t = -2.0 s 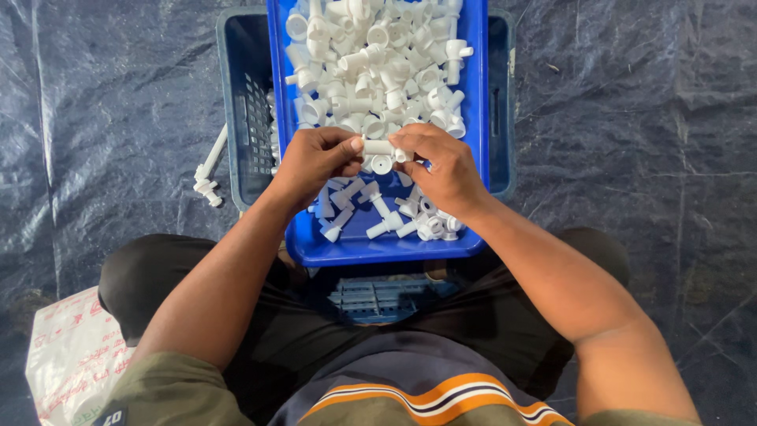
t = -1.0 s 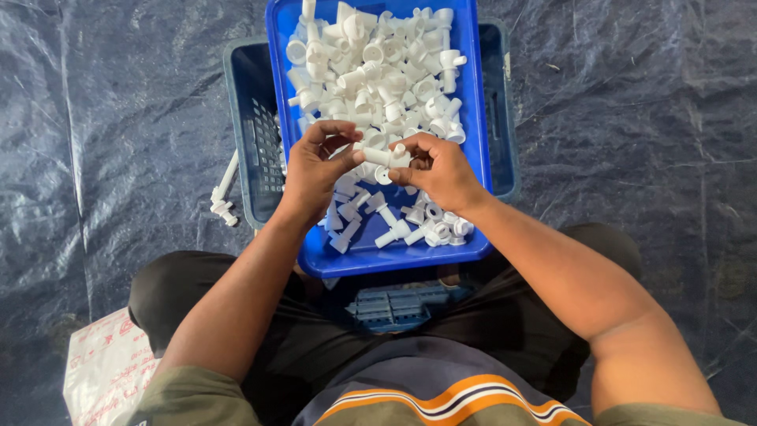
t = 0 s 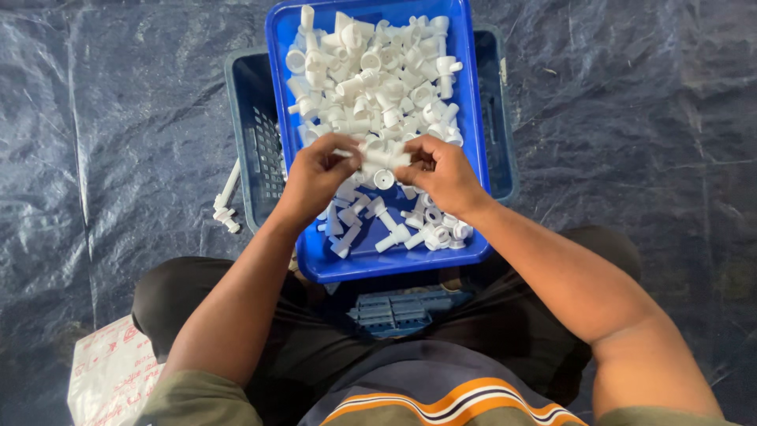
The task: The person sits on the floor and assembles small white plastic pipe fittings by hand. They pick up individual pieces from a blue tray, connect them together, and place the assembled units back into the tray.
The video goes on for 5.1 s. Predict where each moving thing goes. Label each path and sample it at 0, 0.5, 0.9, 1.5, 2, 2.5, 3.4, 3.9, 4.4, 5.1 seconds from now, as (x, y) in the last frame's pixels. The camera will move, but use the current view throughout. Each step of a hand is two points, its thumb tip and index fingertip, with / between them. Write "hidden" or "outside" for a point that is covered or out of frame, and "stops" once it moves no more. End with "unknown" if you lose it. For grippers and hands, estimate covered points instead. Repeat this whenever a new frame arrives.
white plastic tap fitting: (383, 156) (387, 160) (392, 161) (394, 168) (401, 164) (398, 169) (404, 169) (399, 176) (245, 133) hidden
left hand: (352, 158)/(361, 159) (353, 158)/(358, 146) (372, 167)/(373, 143) (377, 166)/(378, 154) (389, 175)/(385, 154) (390, 181)/(387, 156) (391, 176)/(392, 153) (390, 188)/(393, 159) (269, 136)/(244, 124) (401, 233)/(404, 221)
right hand: (398, 172)/(400, 153) (398, 169)/(400, 153) (405, 171)/(408, 153) (407, 176)/(408, 161) (416, 178)/(417, 161) (418, 172)/(412, 162) (419, 181)/(413, 166) (423, 161)/(408, 170) (426, 171)/(423, 158) (403, 168)/(400, 154)

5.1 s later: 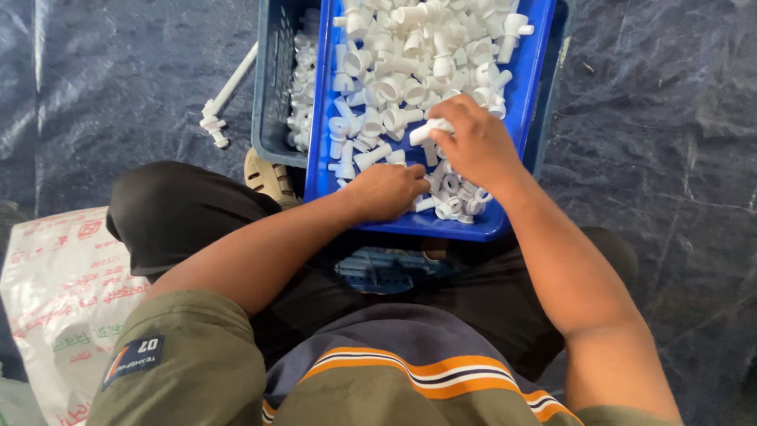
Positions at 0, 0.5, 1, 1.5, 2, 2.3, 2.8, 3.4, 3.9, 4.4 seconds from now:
white plastic tap fitting: (432, 129) (436, 123) (451, 125) (423, 120) (414, 125) (411, 124) (416, 117) (416, 124) (431, 132) (434, 133)
white plastic ring nut: hidden hidden (400, 135) (396, 121) (386, 118) (386, 122) (391, 109) (392, 121) (410, 126) (413, 126)
left hand: (413, 206)/(417, 194) (435, 208)/(435, 206) (401, 140)/(407, 127) (390, 123)/(397, 110) (386, 128)/(389, 104) (384, 118)/(389, 112) (386, 116)/(389, 93) (398, 126)/(400, 112) (413, 132)/(414, 111) (415, 127)/(419, 112)
right hand: (432, 137)/(432, 121) (438, 126)/(442, 107) (456, 137)/(461, 109) (430, 137)/(436, 111) (425, 139)/(428, 111) (426, 143)/(427, 114) (433, 127)/(428, 113) (436, 129)/(432, 120) (441, 143)/(440, 130) (445, 143)/(444, 128)

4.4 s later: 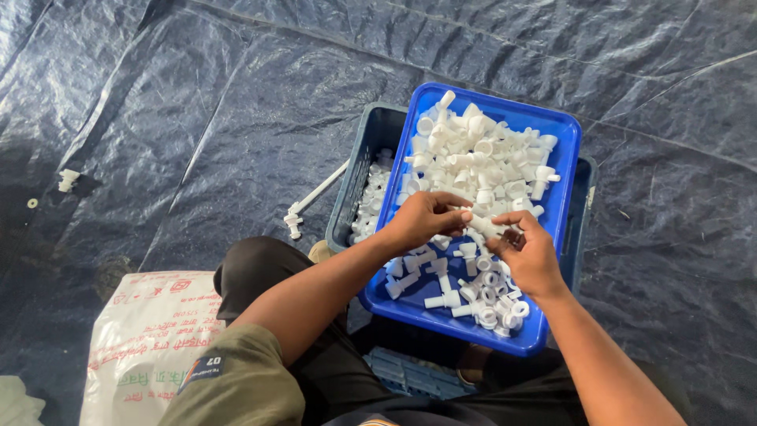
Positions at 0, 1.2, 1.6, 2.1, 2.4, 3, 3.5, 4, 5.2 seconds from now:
white plastic tap fitting: (485, 226) (477, 228) (477, 232) (471, 222) (474, 216) (478, 224) (455, 206) hidden hidden
white plastic ring nut: (467, 218) (460, 220) (459, 226) (454, 215) (454, 209) (460, 220) hidden hidden hidden
white plastic tap fitting: (441, 271) (441, 271) (441, 271) (441, 271) (441, 271) (441, 271) (441, 271) hidden (480, 252)
left hand: (470, 218)/(473, 207) (469, 231)/(470, 214) (467, 236)/(475, 213) (460, 230)/(466, 204) (462, 226)/(464, 199) (465, 237)/(472, 209) (442, 214)/(448, 188) (377, 170)/(365, 154) (437, 244)/(438, 223)
right hand: (494, 235)/(494, 224) (491, 233)/(484, 223) (488, 228)/(477, 220) (490, 223)/(476, 216) (486, 229)/(486, 207) (501, 211)/(479, 215) (480, 219)/(464, 220) (445, 271)/(442, 247) (485, 260)/(485, 251)

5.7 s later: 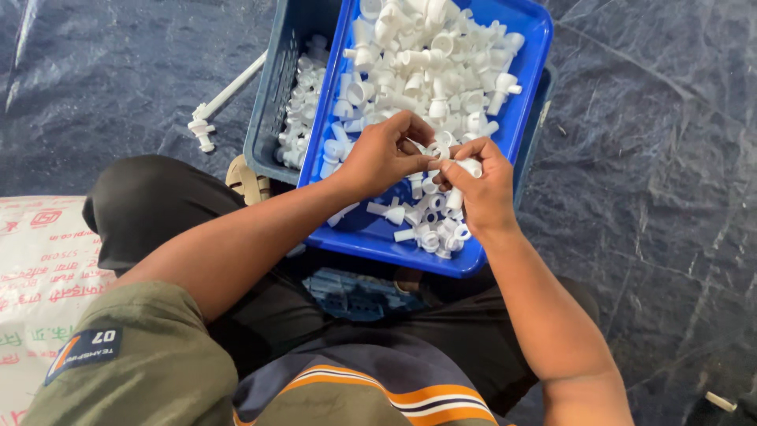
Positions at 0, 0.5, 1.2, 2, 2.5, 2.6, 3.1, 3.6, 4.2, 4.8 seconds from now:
white plastic tap fitting: (464, 174) (472, 160) (453, 148) (437, 151) (433, 152) (432, 154) (428, 149) (431, 151) (433, 149) (419, 150)
white plastic ring nut: (436, 151) (435, 145) (427, 141) (415, 137) (417, 140) (418, 144) (417, 137) (420, 142) (421, 137) (414, 139)
left hand: (435, 166)/(429, 137) (435, 160)/(438, 138) (425, 140)/(429, 134) (416, 119)/(413, 111) (422, 137)/(421, 125) (423, 150)/(423, 136) (428, 159)/(427, 124) (429, 157)/(426, 127) (427, 156)/(423, 119) (421, 165)/(428, 125)
right hand: (447, 164)/(459, 157) (487, 142)/(485, 135) (458, 165)/(473, 140) (449, 165)/(455, 149) (446, 169)/(455, 149) (450, 163)/(455, 149) (457, 157)/(456, 147) (455, 158)/(460, 143) (452, 162)/(458, 143) (455, 154)/(449, 144)

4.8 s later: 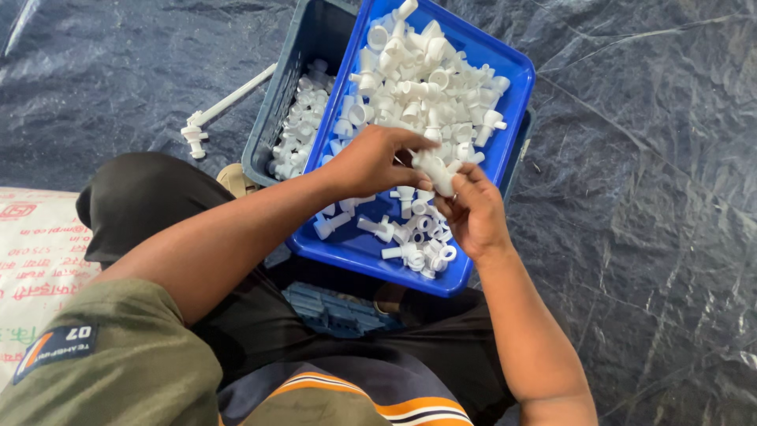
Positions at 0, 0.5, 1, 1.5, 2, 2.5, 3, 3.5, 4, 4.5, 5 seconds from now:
white plastic tap fitting: (436, 172) (438, 173) (441, 171) (317, 60) hidden hidden hidden hidden hidden hidden hidden
white plastic tap fitting: (405, 198) (405, 198) (405, 198) (405, 198) (424, 199) (443, 200) (436, 214) (439, 180) (454, 170) (440, 159) (434, 160)
left hand: (428, 186)/(437, 150) (429, 181)/(433, 150) (429, 188)/(436, 155) (327, 76)/(315, 55) (369, 112)/(361, 96) (394, 175)/(394, 159) (406, 189)/(404, 170) (423, 164)/(420, 159) (417, 148)/(424, 145) (417, 150)/(423, 147) (409, 150)/(413, 151)
right hand: (458, 179)/(452, 170) (456, 177)/(451, 168) (455, 181)/(453, 160) (437, 192)/(438, 174) (414, 192)/(413, 172) (434, 210)/(437, 196) (429, 226)/(437, 210) (419, 177)/(433, 170) (461, 156)/(458, 149) (444, 168)/(451, 151) (446, 178)/(457, 154)

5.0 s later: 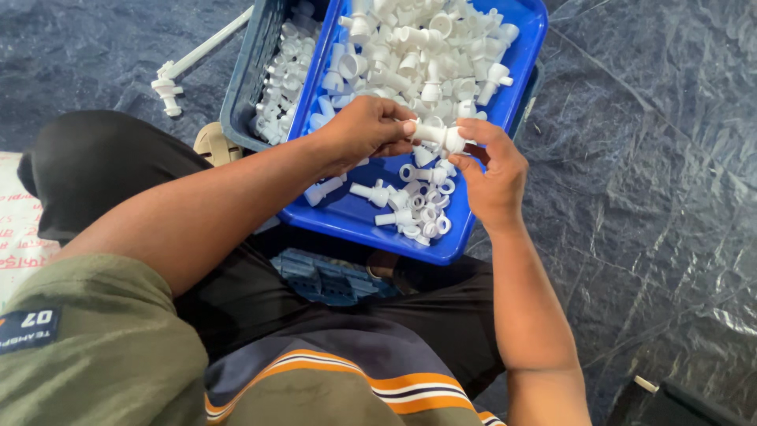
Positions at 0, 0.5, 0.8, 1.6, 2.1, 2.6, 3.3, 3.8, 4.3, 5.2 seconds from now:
white plastic tap fitting: (439, 136) (441, 144) (443, 146) (451, 139) (457, 142) (454, 145) (459, 146) (459, 144) (451, 145) (453, 147)
left hand: (411, 125)/(415, 126) (413, 136)/(414, 133) (414, 146)/(419, 129) (416, 131)/(418, 122) (417, 124)/(409, 127) (412, 145)/(416, 127) (420, 135)/(419, 119) (411, 118)/(415, 113) (411, 142)/(414, 126) (417, 148)/(421, 126)
right hand: (450, 155)/(462, 128) (456, 152)/(462, 134) (463, 150)/(458, 140) (448, 162)/(461, 129) (452, 162)/(467, 133) (454, 154)/(444, 154) (458, 152)/(439, 155) (459, 154)/(453, 142) (445, 164)/(450, 144) (449, 159)/(445, 147)

